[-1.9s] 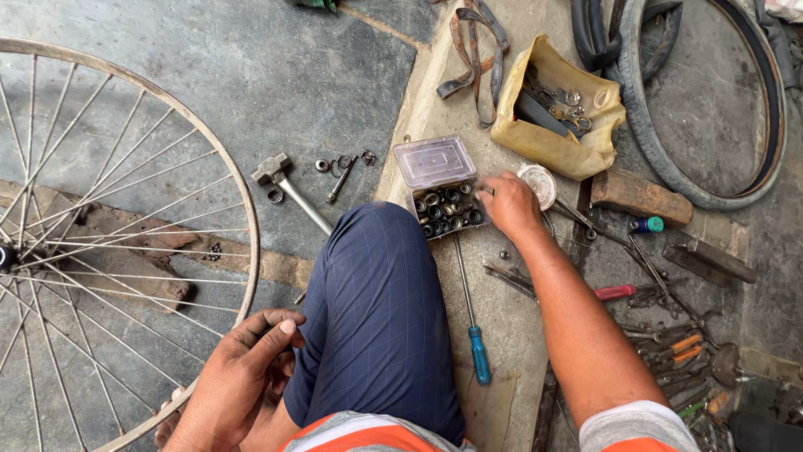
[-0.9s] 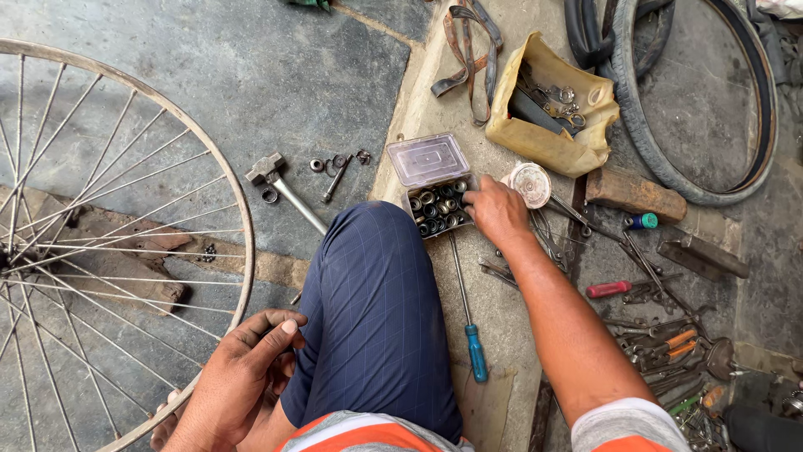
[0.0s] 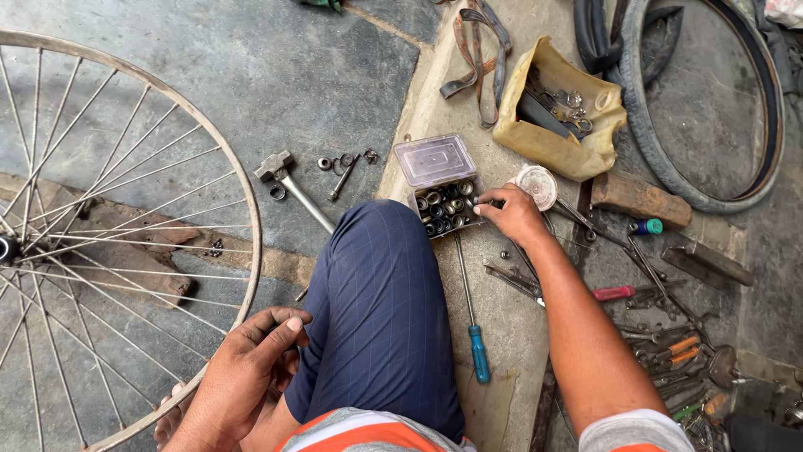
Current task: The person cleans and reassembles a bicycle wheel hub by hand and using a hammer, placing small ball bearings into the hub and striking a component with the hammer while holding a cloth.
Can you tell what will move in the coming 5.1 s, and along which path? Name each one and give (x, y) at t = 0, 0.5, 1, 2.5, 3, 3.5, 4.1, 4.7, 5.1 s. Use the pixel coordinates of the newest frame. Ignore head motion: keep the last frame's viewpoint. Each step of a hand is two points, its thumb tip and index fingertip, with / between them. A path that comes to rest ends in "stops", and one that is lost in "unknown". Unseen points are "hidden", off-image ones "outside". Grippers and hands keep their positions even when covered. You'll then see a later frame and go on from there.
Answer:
steel bearing cup: hidden hidden hidden (290, 380) (199, 357) (31, 293) (0, 242) outside outside
dark bearing cup: hidden (482, 202) hidden hidden (425, 146) (273, 97) (278, 113) (277, 109) (280, 127)
left hand: (297, 318)/(311, 323) (297, 320)/(309, 324) (295, 322)/(309, 325) (287, 354)/(303, 340) (186, 361)/(197, 328) (39, 291)/(35, 291) outside outside outside
right hand: (477, 212)/(480, 202) (494, 192)/(488, 189) (470, 188)/(465, 179) (445, 283)/(442, 273) (407, 166)/(410, 139) (269, 113)/(265, 98) (265, 126)/(259, 102) (262, 121)/(256, 94) (255, 118)/(248, 84)

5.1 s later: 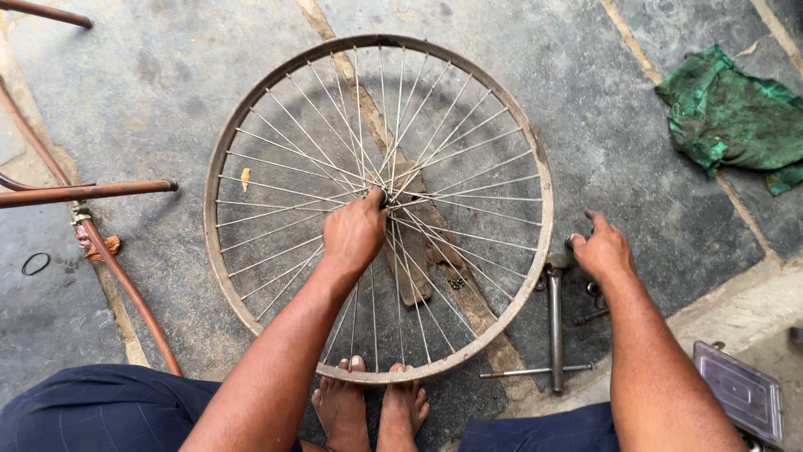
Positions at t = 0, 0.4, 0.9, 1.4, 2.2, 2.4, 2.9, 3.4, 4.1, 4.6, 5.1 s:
green cloth rag: (730, 119) (730, 119) (730, 119) (730, 119) (730, 119) (730, 119) (730, 119) (770, 134) outside (420, 405) (422, 324)
left hand: (381, 203)/(375, 203) (379, 203)/(374, 199) (379, 202)/(375, 198) (384, 204)/(376, 198) (547, 349)/(517, 327) (482, 386)/(479, 381) unknown
right hand: (574, 239)/(592, 212) (572, 238)/(592, 210) (574, 237)/(595, 208) (583, 233)/(608, 205) (578, 305)/(565, 288) (657, 285)/(640, 278) (706, 200)/(727, 197) (754, 156)/(760, 160) unknown

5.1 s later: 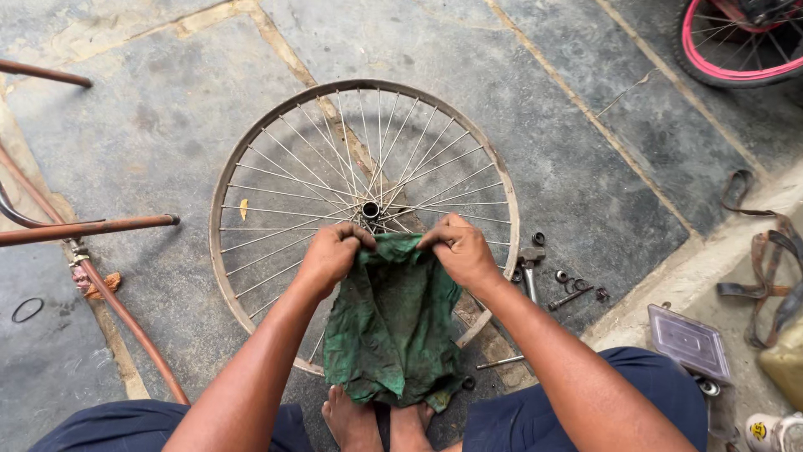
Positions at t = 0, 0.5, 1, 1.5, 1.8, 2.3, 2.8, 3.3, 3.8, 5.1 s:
green cloth rag: (393, 320) (381, 300) (378, 299) (376, 298) (376, 305) (381, 306) (392, 303) (398, 298) (394, 292) (401, 303)
steel hammer: (529, 279) (529, 279) (529, 279) (529, 279) (529, 279) (529, 279) (529, 279) (529, 279) (539, 240) (384, 207)
left hand: (359, 244)/(371, 245) (354, 204)/(346, 196) (346, 196)/(340, 187) (349, 194)/(343, 187) (350, 192)/(342, 186) (346, 190)/(343, 182) (366, 213)/(361, 197) (392, 236)/(376, 197) (388, 237)/(371, 195) (383, 251)/(353, 210)
right hand: (433, 245)/(421, 243) (387, 208)/(396, 204) (380, 207)/(390, 203) (393, 193)/(390, 181) (372, 200)/(373, 193) (368, 209)/(376, 204) (372, 204)/(378, 200) (533, 268)/(550, 272) (534, 243)/(544, 253) (403, 230)/(410, 197)

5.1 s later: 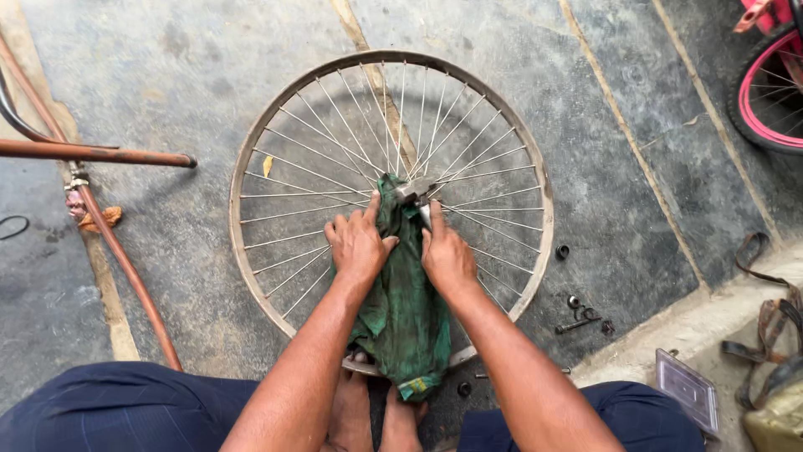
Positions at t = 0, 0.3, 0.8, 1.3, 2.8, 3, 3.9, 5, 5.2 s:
steel hammer: (423, 207) (437, 181) (433, 174) (433, 172) (422, 223) (432, 203) (447, 208) (440, 206) (433, 219)
right hand: (426, 228)/(441, 193) (435, 217)/(453, 179) (431, 217)/(448, 178) (433, 212)/(449, 174) (436, 241)/(447, 222) (436, 234)/(451, 220) (447, 232)/(463, 228) (443, 233)/(460, 221) (439, 236)/(457, 219)

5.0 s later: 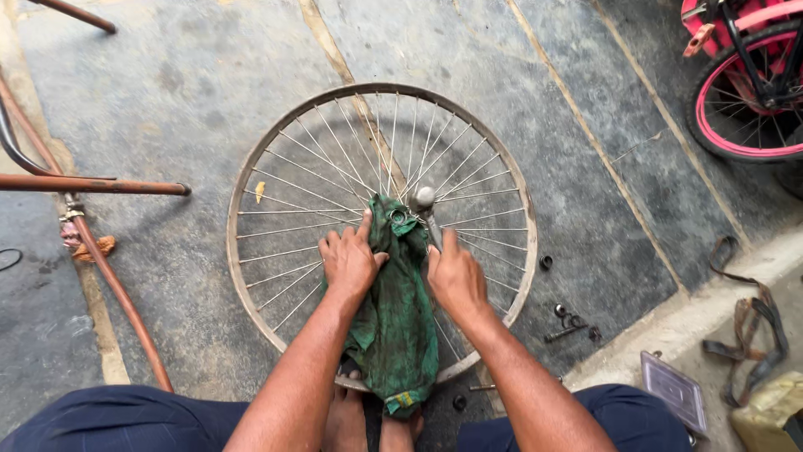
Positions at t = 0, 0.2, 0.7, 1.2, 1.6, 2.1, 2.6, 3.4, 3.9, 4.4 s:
steel hammer: (432, 222) (425, 233) (427, 228) (423, 234) (414, 229) (407, 243) (417, 229) (426, 217) (425, 221) (565, 297)
right hand: (431, 250)/(446, 238) (427, 253)/(443, 236) (429, 256)/(444, 240) (420, 255)/(436, 238) (418, 253)/(431, 234) (418, 264)/(428, 247) (423, 257)/(436, 245) (425, 244)/(439, 232) (427, 243)/(440, 241) (551, 299)/(555, 306)

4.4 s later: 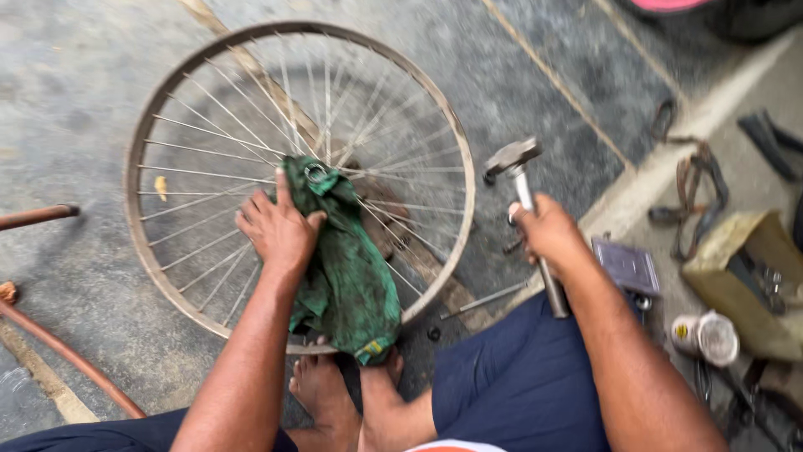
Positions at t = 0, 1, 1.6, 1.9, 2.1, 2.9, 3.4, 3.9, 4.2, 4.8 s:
green cloth rag: (345, 270) (327, 234) stops
steel hammer: (526, 201) (598, 183) (627, 190) (611, 193) (612, 196) (605, 185) (598, 187) (585, 188) (557, 187) (358, 171)
dark bearing cup: (489, 180) (489, 180) (489, 180) (489, 180) (489, 180) (515, 177) (523, 201) stops
silver cone nut: hidden hidden hidden hidden hidden hidden (413, 189) (320, 170) (322, 169) (327, 173)
left hand: (326, 214)/(282, 168) (421, 328)/(421, 323) (437, 315)/(437, 308) (449, 284)/(448, 282) (474, 256)/(471, 257) (515, 191)/(515, 177) (422, 196)/(413, 179) (327, 179)/(311, 159) (336, 181)/(317, 160) (341, 183)/(320, 162)
right hand: (512, 206)/(519, 213) (585, 177)/(582, 179) (618, 181)/(611, 184) (601, 183)/(600, 191) (599, 184)/(600, 194) (590, 178)/(587, 185) (580, 180)/(588, 189) (568, 184)/(571, 193) (534, 196)/(538, 192) (363, 199)/(375, 181)

